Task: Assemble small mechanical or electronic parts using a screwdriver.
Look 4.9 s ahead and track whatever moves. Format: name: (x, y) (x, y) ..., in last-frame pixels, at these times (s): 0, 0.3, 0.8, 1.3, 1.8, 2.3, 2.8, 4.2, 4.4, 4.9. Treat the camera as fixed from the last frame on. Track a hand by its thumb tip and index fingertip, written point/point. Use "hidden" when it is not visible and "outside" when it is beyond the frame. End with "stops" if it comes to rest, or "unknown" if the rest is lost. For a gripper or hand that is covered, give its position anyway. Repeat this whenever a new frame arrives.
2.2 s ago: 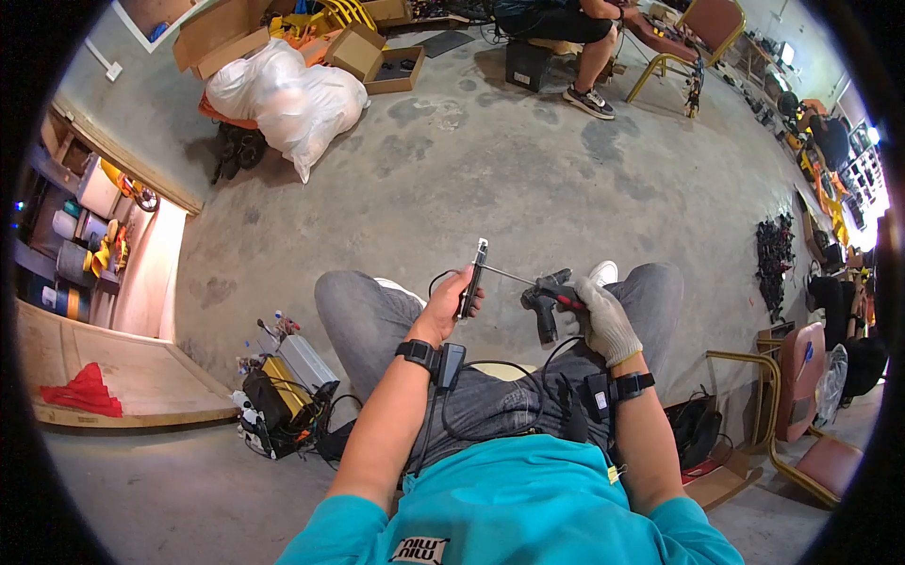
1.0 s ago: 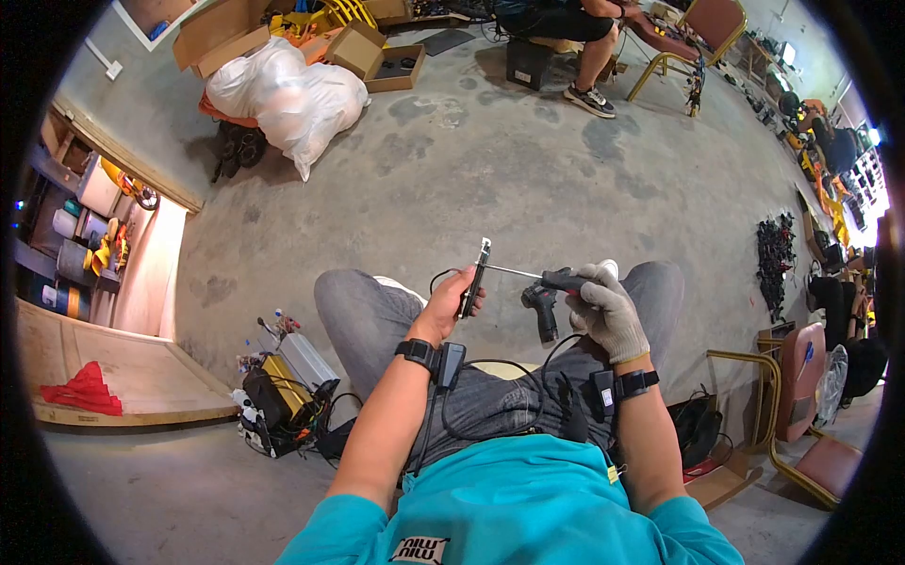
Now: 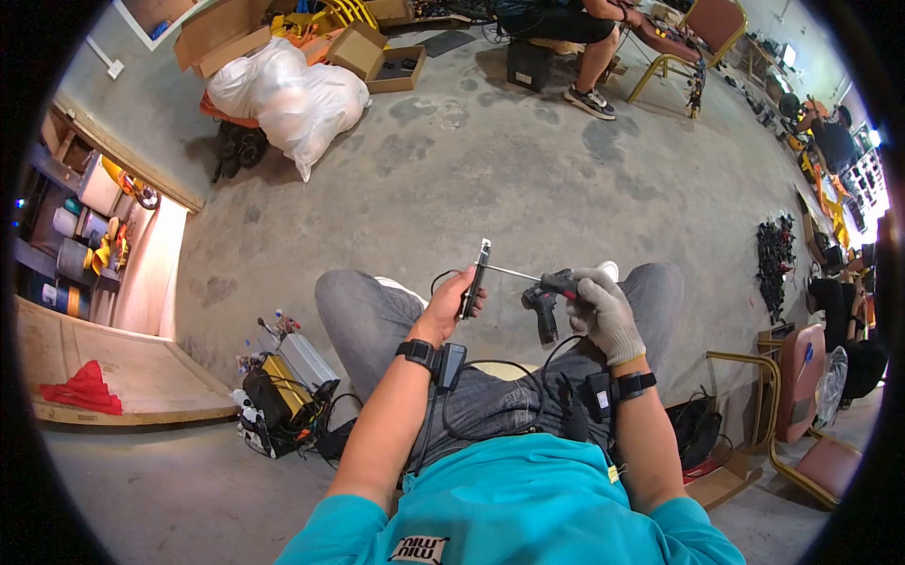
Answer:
red and black screwdriver: (546, 281) (544, 285) (546, 281) (543, 283) (544, 289) (544, 285) (542, 290) (593, 281) (576, 288) (581, 284)
white-framed oval display module with cable: (475, 278) (475, 280) (474, 277) (471, 277) (472, 277) (473, 278) (470, 277) (510, 299) (522, 310) (532, 292)
black oval display cover: (479, 280) (479, 281) (478, 279) (475, 280) (476, 279) (477, 281) (474, 279) (511, 306) (521, 318) (533, 300)
left hand: (466, 266)/(476, 282) (467, 266)/(475, 283) (465, 266)/(475, 281) (466, 266)/(475, 282) (465, 265)/(473, 280) (467, 266)/(475, 280) (466, 266)/(472, 280) (498, 283)/(516, 303) (513, 295)/(528, 319) (510, 288)/(504, 284)
right hand: (578, 285)/(567, 282) (577, 285)/(569, 277) (578, 284)/(567, 281) (582, 281)/(570, 276) (573, 291)/(561, 286) (577, 284)/(567, 278) (573, 287)/(564, 284) (564, 291)/(559, 284) (555, 300)/(549, 289) (553, 302)/(555, 287)

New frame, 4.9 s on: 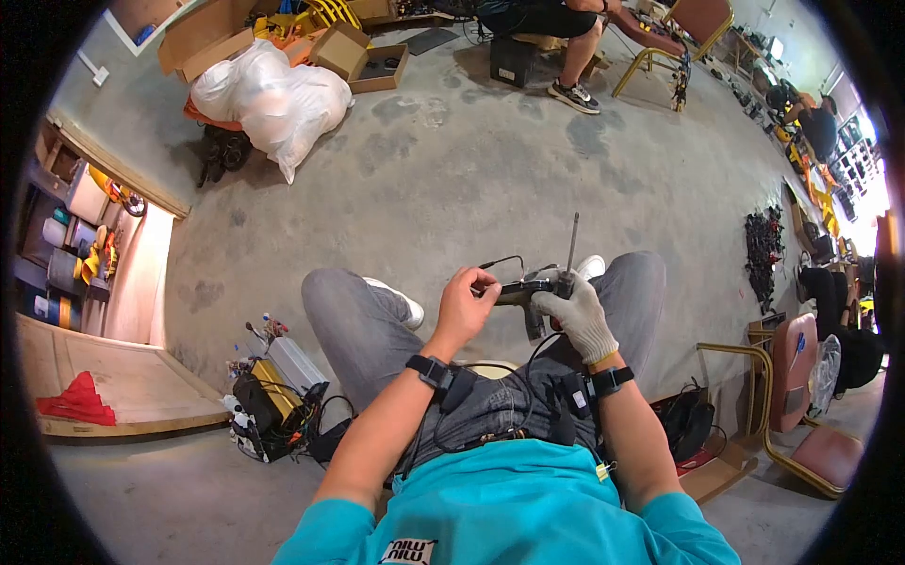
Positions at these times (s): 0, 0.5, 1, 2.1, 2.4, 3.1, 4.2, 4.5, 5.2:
red and black screwdriver: (566, 280) (565, 275) (583, 272) (580, 275) (564, 281) (562, 281) (521, 288) stops
white-framed oval display module with cable: (516, 288) (531, 280) (532, 268) (526, 278) (511, 305) (465, 289) (441, 277) stops
black oval display cover: (518, 297) (532, 286) (532, 278) (526, 287) (514, 314) (470, 290) (448, 276) stops
left hand: (494, 285)/(488, 282) (521, 285)/(510, 284) (490, 289)/(483, 292) (464, 277)/(466, 284) (494, 293)/(507, 303) (456, 278)/(471, 290) (429, 265)/(441, 277) stops
right hand: (537, 299)/(540, 283) (534, 294)/(540, 280) (555, 281)/(555, 270) (552, 288)/(548, 280) (540, 302)/(530, 292) (546, 294)/(541, 285) (553, 290)/(549, 277) (549, 292)/(546, 276) (547, 286)/(537, 287)

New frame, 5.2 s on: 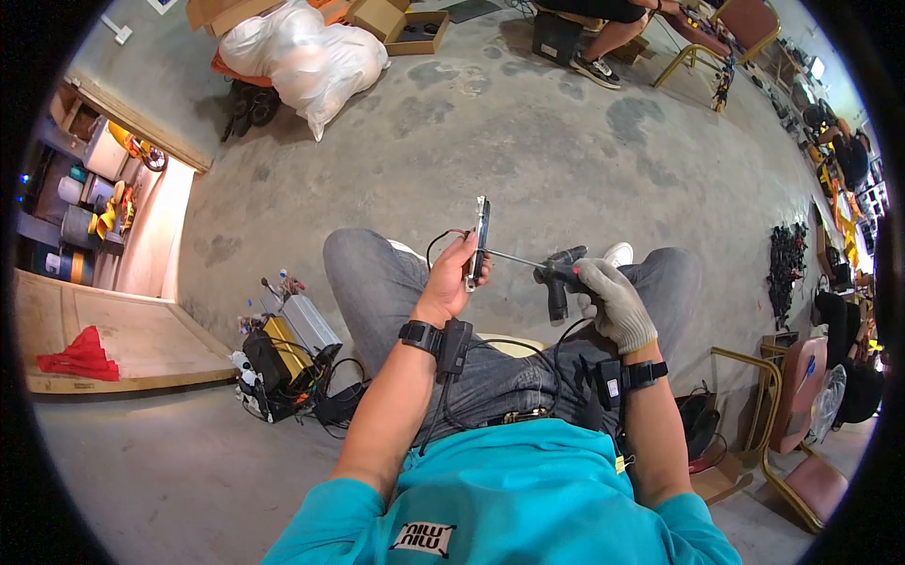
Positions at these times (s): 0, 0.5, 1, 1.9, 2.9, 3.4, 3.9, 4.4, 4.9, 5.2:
right hand: (585, 267)/(574, 267) (585, 267)/(577, 267) (588, 264)/(577, 280) (587, 273)/(572, 273) (603, 256)/(587, 253) (592, 266)/(578, 262) (593, 260)/(580, 257) (597, 259)/(582, 256) (587, 272)/(574, 268) (595, 262)/(580, 256)

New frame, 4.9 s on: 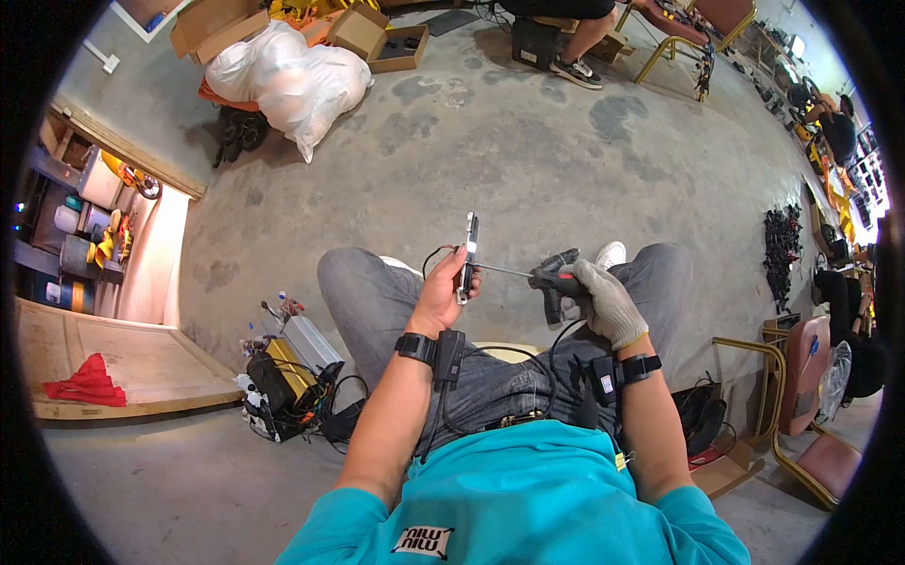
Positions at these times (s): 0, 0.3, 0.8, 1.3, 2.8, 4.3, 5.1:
white-framed oval display module with cable: (467, 258) (467, 259) (466, 258) (466, 259) (467, 259) (450, 251) (452, 252)
black oval display cover: (472, 258) (473, 258) (472, 256) (472, 257) (474, 258) (458, 245) (460, 246)
left hand: (456, 248)/(466, 258) (456, 248)/(466, 259) (457, 249)/(467, 258) (455, 247)/(466, 259) (457, 249)/(466, 260) (435, 241)/(462, 243) (437, 240)/(461, 245)

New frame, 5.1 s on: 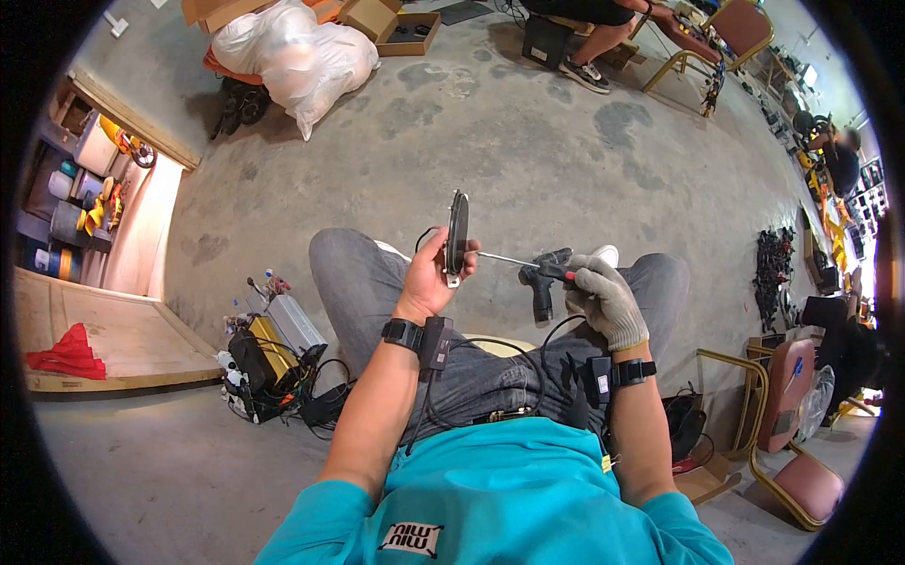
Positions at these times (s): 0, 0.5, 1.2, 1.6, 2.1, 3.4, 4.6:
red and black screwdriver: (547, 268) (547, 268) (556, 259) (556, 260) (579, 239) (573, 266) (571, 270)
white-framed oval display module with cable: (451, 240) (456, 244) (453, 241) (452, 242) (467, 247) (537, 277) (531, 291)
black oval display cover: (460, 234) (463, 238) (459, 239) (458, 240) (476, 244) (548, 281) (541, 294)
left hand: (437, 227)/(460, 234) (442, 231)/(465, 236) (448, 224)/(458, 236) (444, 224)/(455, 235) (452, 229)/(467, 236) (537, 307)/(533, 278) (542, 300)/(542, 302)
right hand: (579, 274)/(569, 266) (579, 272)/(567, 264) (588, 264)/(576, 260) (587, 263)/(577, 259) (601, 254)/(583, 256) (548, 274)/(543, 265) (546, 284)/(543, 284)

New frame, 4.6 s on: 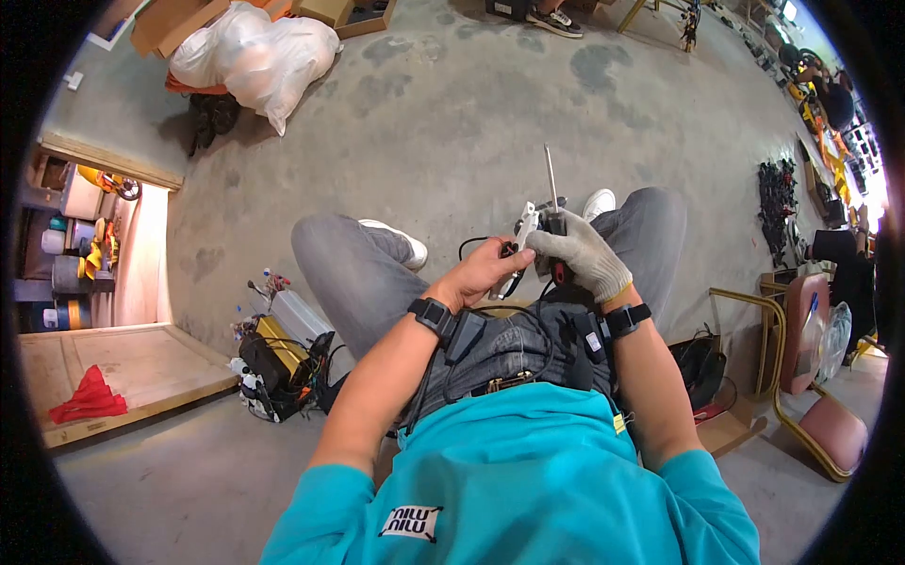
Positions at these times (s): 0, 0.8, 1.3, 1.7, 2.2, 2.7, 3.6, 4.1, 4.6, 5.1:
red and black screwdriver: (556, 219) (556, 223) (569, 216) (572, 214) (571, 217) (602, 210) (582, 214) (566, 218) stops
white-framed oval display module with cable: (518, 247) (503, 248) (498, 236) (501, 244) (502, 240) (496, 232) (507, 233) (517, 245) (525, 253) (525, 252)
black oval display cover: (529, 249) (520, 253) (539, 249) (540, 249) (526, 241) (556, 211) (544, 208) (527, 205) (523, 213) (523, 218)
left hand: (531, 255)/(533, 257) (503, 229)/(526, 242) (486, 218)/(515, 232) (489, 220)/(511, 242) (508, 249)/(516, 244) (498, 245)/(505, 228) (503, 246)/(511, 222) (517, 258)/(522, 238) (519, 281)/(534, 240) (521, 264)/(534, 243)
right hand: (530, 238)/(529, 238) (531, 232)/(529, 238) (551, 218)/(538, 209) (551, 217)/(539, 213) (546, 220)/(541, 227) (581, 200)/(585, 189) (560, 222)/(560, 214) (539, 221)/(543, 209) (544, 216)/(544, 222) (539, 222)/(542, 219)

